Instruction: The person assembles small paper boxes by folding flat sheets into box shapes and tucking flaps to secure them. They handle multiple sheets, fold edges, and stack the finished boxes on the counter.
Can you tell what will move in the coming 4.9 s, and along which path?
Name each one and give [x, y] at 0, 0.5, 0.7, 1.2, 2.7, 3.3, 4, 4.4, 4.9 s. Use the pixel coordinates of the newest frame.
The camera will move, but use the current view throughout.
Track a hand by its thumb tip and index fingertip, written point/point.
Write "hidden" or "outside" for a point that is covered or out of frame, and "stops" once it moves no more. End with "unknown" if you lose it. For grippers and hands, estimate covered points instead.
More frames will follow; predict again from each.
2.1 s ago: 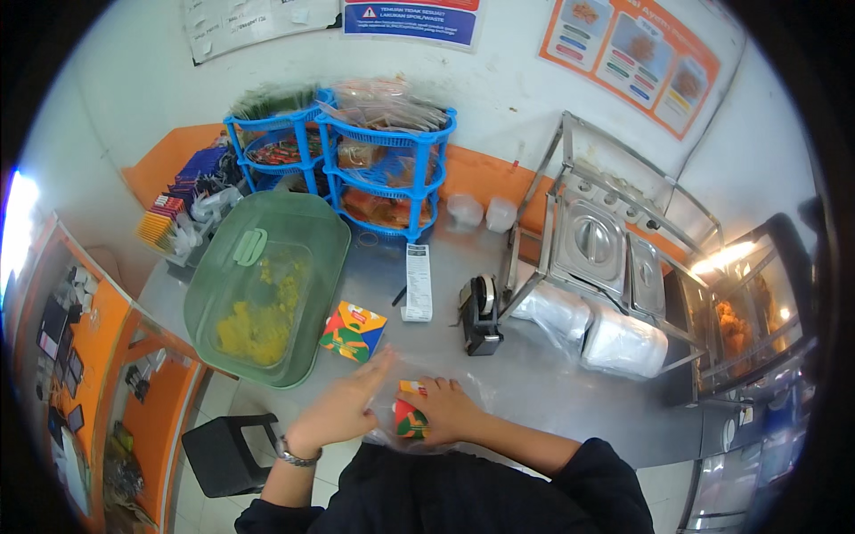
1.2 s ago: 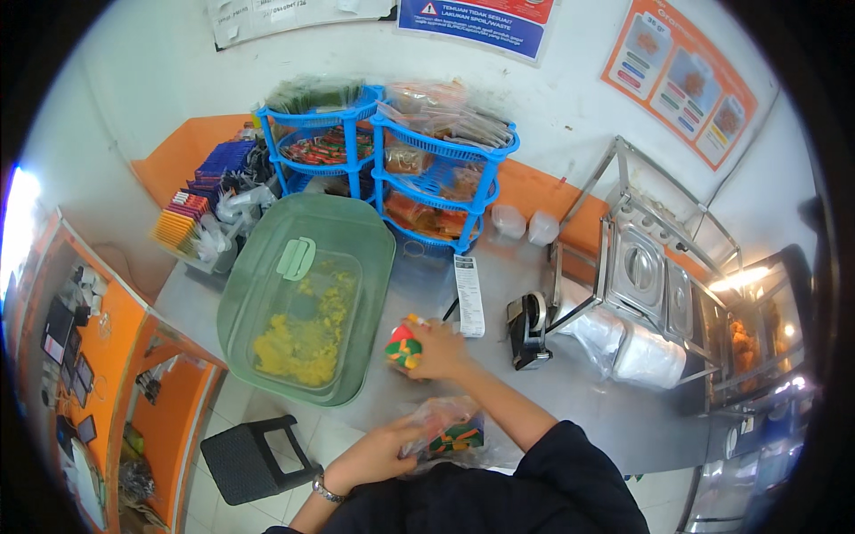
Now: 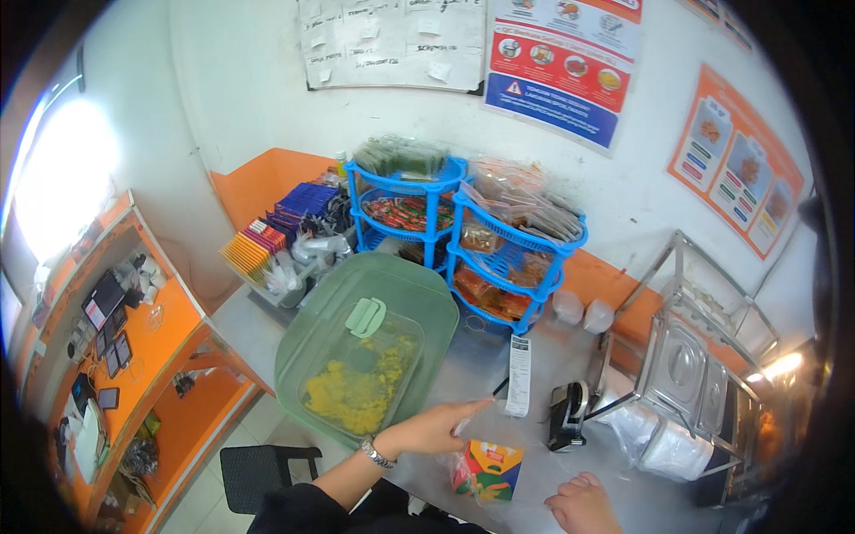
clear plastic carrier bag: [481, 462] [478, 403] [478, 403] [478, 403] [478, 403] [478, 403] [478, 403] [476, 403] [472, 436]
crumpled clear plastic glove: hidden hidden hidden [305, 287] [340, 238] [340, 299] [434, 413] [422, 412] hidden
bunch of crumpled clear plastic: [286, 274] [286, 274] [286, 274] [286, 274] [294, 241] [305, 257] stops
left hand: [458, 446]/[493, 399] [244, 325]/[233, 294] [100, 286]/[53, 276] [243, 303]/[245, 291] [291, 272]/[292, 267] [323, 315]/[337, 282] [419, 397]/[415, 385] [418, 386]/[428, 396] [406, 406]/[416, 411]
right hand: [552, 511]/[549, 506] [339, 396]/[340, 376] [301, 301]/[297, 286] [304, 270]/[307, 273] [379, 219]/[371, 225] [384, 267]/[375, 272] [452, 425]/[448, 413] [411, 419]/[413, 413] [537, 480]/[523, 462]

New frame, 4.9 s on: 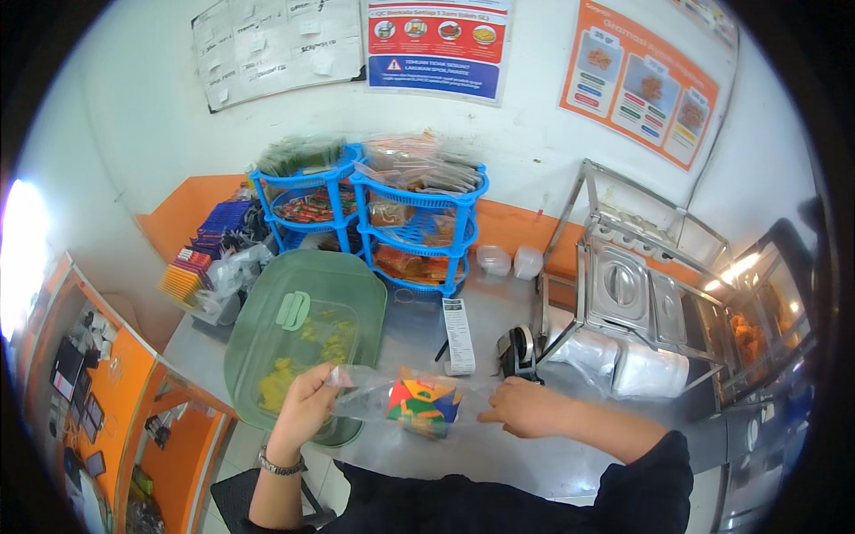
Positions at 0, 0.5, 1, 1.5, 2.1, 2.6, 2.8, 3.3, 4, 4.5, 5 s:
colorful paper food box: [423, 400] [442, 443] [457, 448] [430, 435] [380, 385] [412, 409] [414, 417] [439, 419] [442, 416] [450, 410] [450, 410]
clear plastic carrier bag: [417, 400] [439, 443] [458, 436] [434, 429] [382, 385] [390, 406] [407, 417] [434, 421] stops
thin white cable tie: hidden hidden hidden hidden hidden hidden [434, 241] [438, 384] [441, 392] [423, 408] [418, 414]
left hand: [340, 382]/[351, 386] [413, 443]/[422, 431] [441, 433]/[475, 440] [436, 397]/[440, 410] [327, 381]/[336, 396] [393, 415]/[404, 421] [396, 411]/[403, 421] [415, 403]/[417, 421] [424, 425]/[417, 423] [415, 423]/[415, 413] [415, 419]/[411, 409]
right hand: [501, 431]/[481, 416] [491, 439]/[488, 424] [448, 375]/[445, 367] [436, 412]/[416, 416] [454, 353]/[456, 337] [430, 246]/[430, 247] [445, 257]/[446, 258] [438, 383]/[441, 379] [453, 396]/[451, 390] [435, 415]/[431, 407] [431, 416]/[427, 411]

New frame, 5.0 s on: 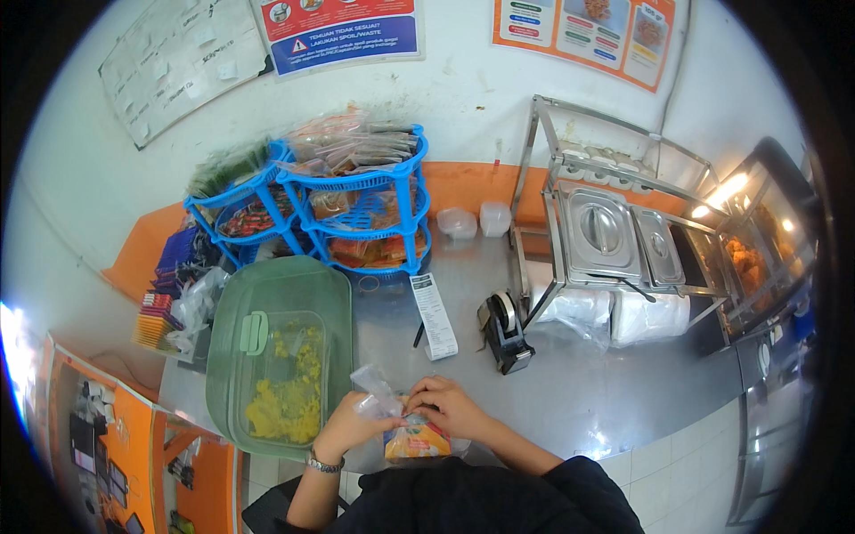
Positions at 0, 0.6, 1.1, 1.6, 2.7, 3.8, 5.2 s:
clear plastic carrier bag: [414, 433] [415, 423] [409, 428] [413, 431] [371, 410] stops
long printed receipt: [433, 316] [433, 316] [433, 316] [433, 316] [417, 329] [436, 380] [491, 395]
left hand: [400, 420]/[395, 409] [399, 422]/[406, 415] [407, 425]/[411, 419] [409, 431]/[413, 422] [424, 402]/[415, 365] [412, 327]/[422, 318] [498, 385]/[511, 372]
right hand: [417, 413]/[411, 408] [406, 437]/[406, 427] [414, 426]/[431, 407] [415, 419]/[409, 413] [444, 355]/[439, 351] [515, 349]/[516, 343] [508, 367]/[511, 352]

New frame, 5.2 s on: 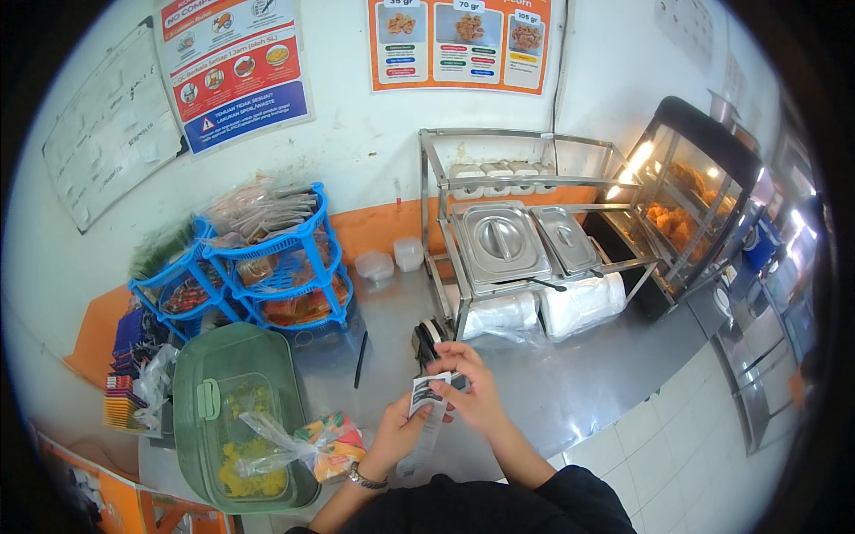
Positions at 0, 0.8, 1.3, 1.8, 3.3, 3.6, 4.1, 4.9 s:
colorful paper food box: [331, 445] [331, 445] [331, 445] [331, 445] [345, 446] [350, 450] [349, 447] outside
clear plastic carrier bag: [325, 446] [325, 446] [325, 446] [325, 446] [339, 447] [346, 452] [344, 448] outside
long printed receipt: [425, 414] [356, 349] [336, 352] [313, 352] [356, 452] [361, 448] [361, 446] outside
left hand: [430, 404]/[441, 390] [372, 404]/[382, 388] [358, 405]/[366, 374] [351, 402]/[366, 371] [377, 500]/[377, 489] [374, 483]/[373, 477] [368, 486]/[358, 479] outside
right hand: [431, 385]/[431, 371] [453, 370]/[452, 372] [466, 384]/[471, 384] [397, 443]/[395, 445] [326, 412]/[328, 416] [343, 431]/[335, 425] [333, 426]/[326, 414] outside

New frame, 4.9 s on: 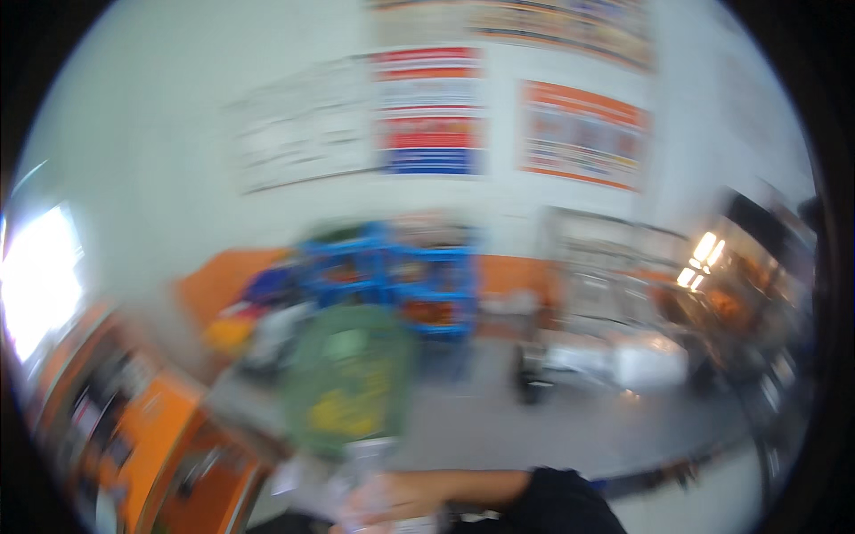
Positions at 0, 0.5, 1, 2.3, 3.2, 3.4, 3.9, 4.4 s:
clear plastic carrier bag: [367, 491] outside outside [26, 390] stops
left hand: [384, 517]/[378, 501] outside outside [99, 492]/[101, 490] outside outside outside outside
right hand: [363, 522]/[368, 517] outside outside [38, 374]/[35, 365] [106, 423]/[109, 409] [105, 420]/[109, 406] [109, 452]/[105, 448] [123, 484]/[121, 482]

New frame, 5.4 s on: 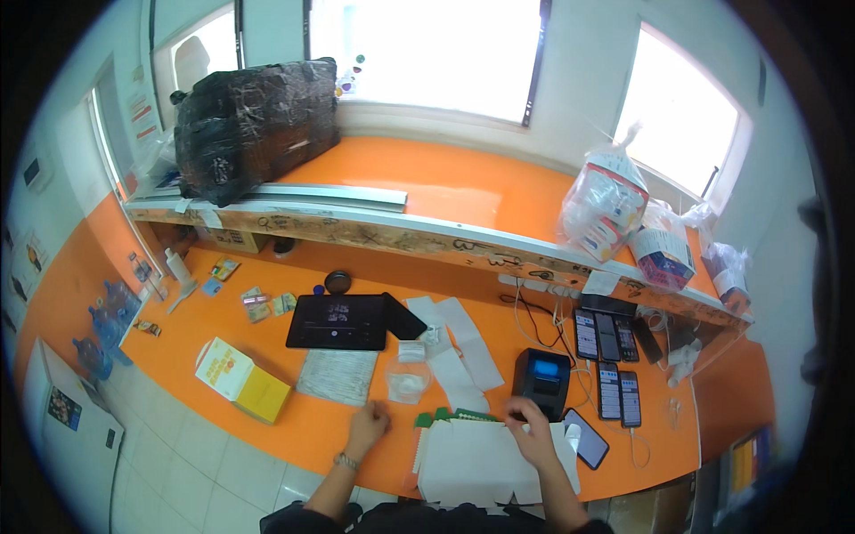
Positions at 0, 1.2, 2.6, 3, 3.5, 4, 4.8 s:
black smartphone: [403, 318] [423, 308] [355, 412] stops
left hand: [386, 416]/[384, 414] [357, 470]/[363, 464] [353, 456]/[359, 453] [337, 411]/[339, 396] [345, 408]/[344, 393] [362, 417]/[363, 403] [327, 406]/[338, 395]
right hand: [504, 422]/[503, 410] [429, 305]/[429, 306] [383, 421]/[384, 408] [450, 438]/[443, 432] [494, 441]/[490, 436] stops

